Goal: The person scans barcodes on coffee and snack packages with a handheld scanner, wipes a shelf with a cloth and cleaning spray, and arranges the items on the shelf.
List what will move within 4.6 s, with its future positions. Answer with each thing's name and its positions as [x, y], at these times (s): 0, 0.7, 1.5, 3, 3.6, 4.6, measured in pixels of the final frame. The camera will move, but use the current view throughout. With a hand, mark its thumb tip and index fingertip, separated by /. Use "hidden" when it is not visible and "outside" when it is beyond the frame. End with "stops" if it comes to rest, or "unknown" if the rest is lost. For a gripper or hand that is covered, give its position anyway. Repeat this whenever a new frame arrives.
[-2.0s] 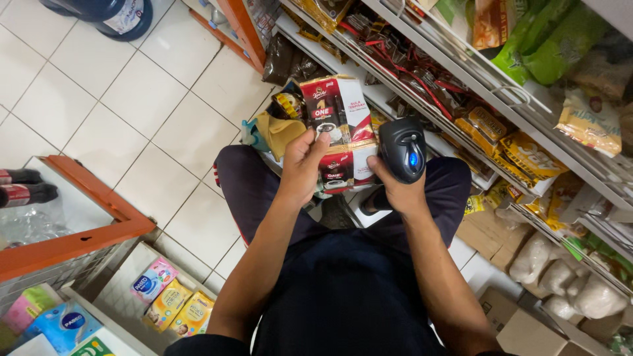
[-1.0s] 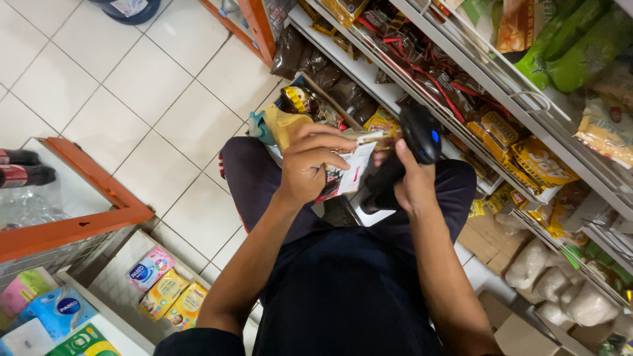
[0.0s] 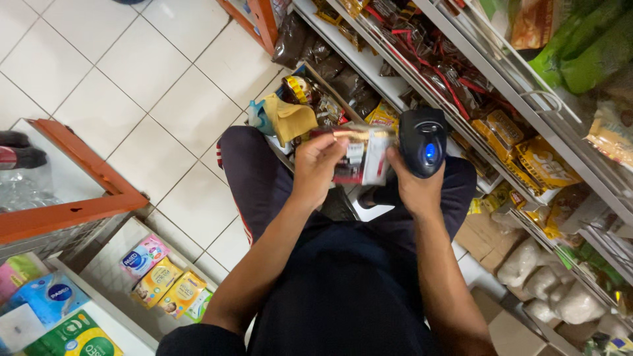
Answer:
red and white coffee sachet strip: [358, 155] [351, 133] [371, 164] [367, 148] [354, 161] [342, 129]
black handheld barcode scanner: [421, 143] [395, 163] [427, 156] [403, 160] [400, 156] [391, 162]
left hand: [344, 143]/[352, 138] [329, 130]/[338, 128] [357, 157]/[361, 143] [358, 169]/[358, 164] [335, 145]/[345, 141] [335, 151]/[338, 142]
right hand: [389, 153]/[400, 143] [367, 175]/[375, 170] [388, 167]/[402, 154] [411, 145]/[390, 146] [371, 175]/[383, 155] [365, 170]/[374, 162]

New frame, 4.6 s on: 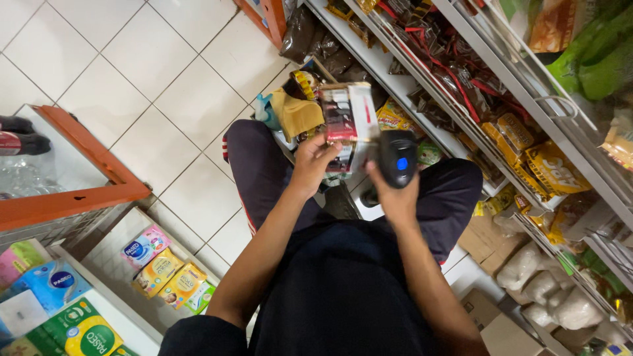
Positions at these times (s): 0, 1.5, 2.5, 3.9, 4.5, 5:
red and white coffee sachet strip: [348, 124] [299, 132] [327, 133] [329, 123] [311, 121] [341, 141]
black handheld barcode scanner: [397, 159] [357, 151] [387, 141] [427, 140] [427, 150] [397, 150]
white and green checked cloth: [334, 179] [337, 164] [344, 147] [368, 170] [365, 170] [360, 190]
left hand: [340, 146]/[344, 137] [285, 136]/[289, 130] [336, 150]/[338, 143] [336, 141]/[324, 111] [289, 115]/[308, 106] [334, 118]/[349, 115]
right hand: [370, 166]/[380, 158] [349, 163]/[364, 147] [361, 154]/[373, 141] [388, 153]/[403, 144] [385, 163]/[394, 156] [362, 168]/[387, 146]

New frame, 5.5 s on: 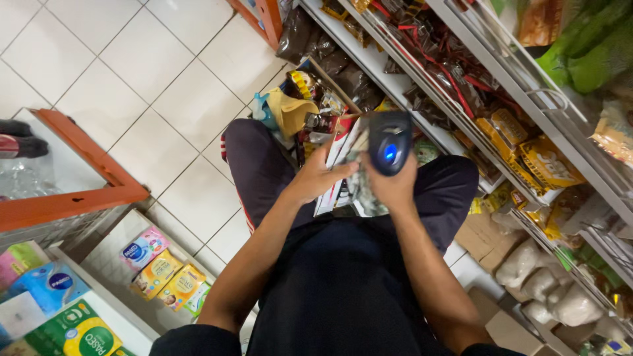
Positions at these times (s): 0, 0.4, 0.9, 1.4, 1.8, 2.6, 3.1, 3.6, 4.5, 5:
red and white coffee sachet strip: [339, 153] [315, 104] [332, 117] [318, 120] [319, 118] [326, 95] [318, 118] [307, 114] [302, 123] [302, 128]
black handheld barcode scanner: [389, 142] [339, 163] [362, 153] [428, 132] [441, 129] [363, 137] [394, 127] [380, 132] [366, 141] [356, 144]
white and green checked cloth: [364, 183] [377, 151] [361, 194] [367, 152] [382, 128] [350, 158] [355, 154] [346, 159] [340, 173] [327, 177]
left hand: [352, 167]/[351, 141] [316, 125]/[321, 116] [334, 137]/[339, 125] [294, 127]/[313, 120] [300, 127]/[317, 114] [313, 122]/[338, 106] [346, 149]/[344, 124] [315, 131]/[313, 111] [280, 123]/[289, 105] [300, 132]/[300, 116]
right hand: [366, 156]/[379, 147] [338, 182]/[346, 153] [346, 169]/[357, 151] [395, 143]/[415, 124] [399, 138]/[423, 117] [342, 159]/[350, 142] [361, 146]/[376, 117] [352, 151]/[365, 130] [343, 158]/[352, 137] [333, 155]/[343, 145]

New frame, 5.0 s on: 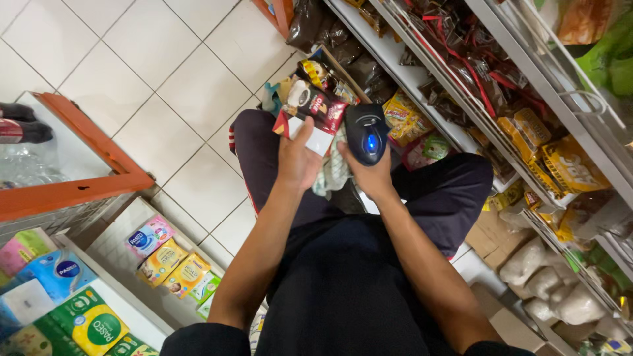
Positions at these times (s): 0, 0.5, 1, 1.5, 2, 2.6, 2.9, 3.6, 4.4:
red and white coffee sachet strip: [311, 117] [305, 117] [325, 124] [272, 117] [300, 142] [320, 131] [378, 105] [514, 124] hidden
black handheld barcode scanner: [366, 134] [384, 129] [377, 129] [368, 112] [332, 160] [326, 172] stops
white and green checked cloth: [334, 168] [348, 159] [349, 164] [344, 139] [330, 123] [346, 164] stops
left hand: [308, 121]/[308, 104] [317, 135]/[318, 118] [333, 137]/[332, 119] [290, 146]/[271, 164] [296, 155]/[292, 138] [321, 129]/[315, 113] [333, 107]/[332, 85] [480, 147]/[495, 109] unknown
right hand: [342, 146]/[352, 136] [354, 141]/[366, 135] [354, 141]/[361, 134] [352, 125]/[361, 118] [341, 157]/[333, 144] [342, 161]/[348, 120] [386, 121]/[391, 109] [528, 163]/[618, 170] unknown

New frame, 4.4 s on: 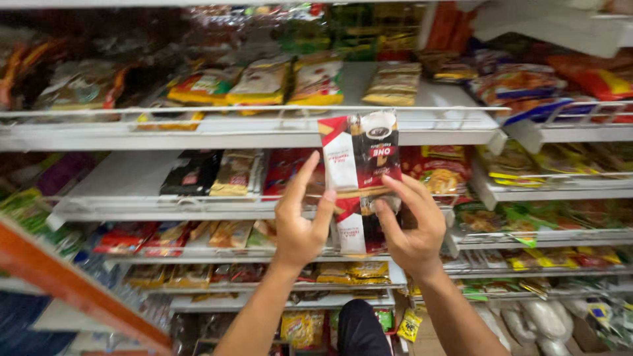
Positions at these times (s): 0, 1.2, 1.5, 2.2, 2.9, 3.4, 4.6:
red and white coffee sachet strip: [360, 163] [404, 71] [396, 89] [394, 67] [396, 81] hidden hidden
left hand: [333, 191]/[316, 156] [377, 110]/[368, 64] [386, 115]/[372, 73] [376, 103]/[367, 72] [372, 113]/[360, 96] [310, 238]/[310, 216] outside
right hand: [379, 204]/[388, 178] [411, 57]/[431, 18] [398, 78]/[413, 59] [385, 95]/[388, 68] [372, 116]/[389, 97] [325, 222]/[324, 208] outside

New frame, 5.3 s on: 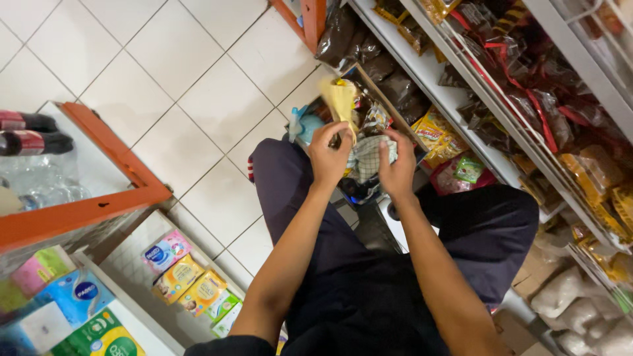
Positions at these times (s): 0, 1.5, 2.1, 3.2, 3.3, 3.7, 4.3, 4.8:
yellow cloth: [341, 104] [477, 210] outside outside outside outside outside outside
left hand: [346, 134]/[342, 126] [463, 207]/[459, 197] [615, 259]/outside outside outside outside outside outside
right hand: [378, 146]/[384, 133] [507, 204]/[544, 197] outside outside outside outside outside [628, 215]/outside

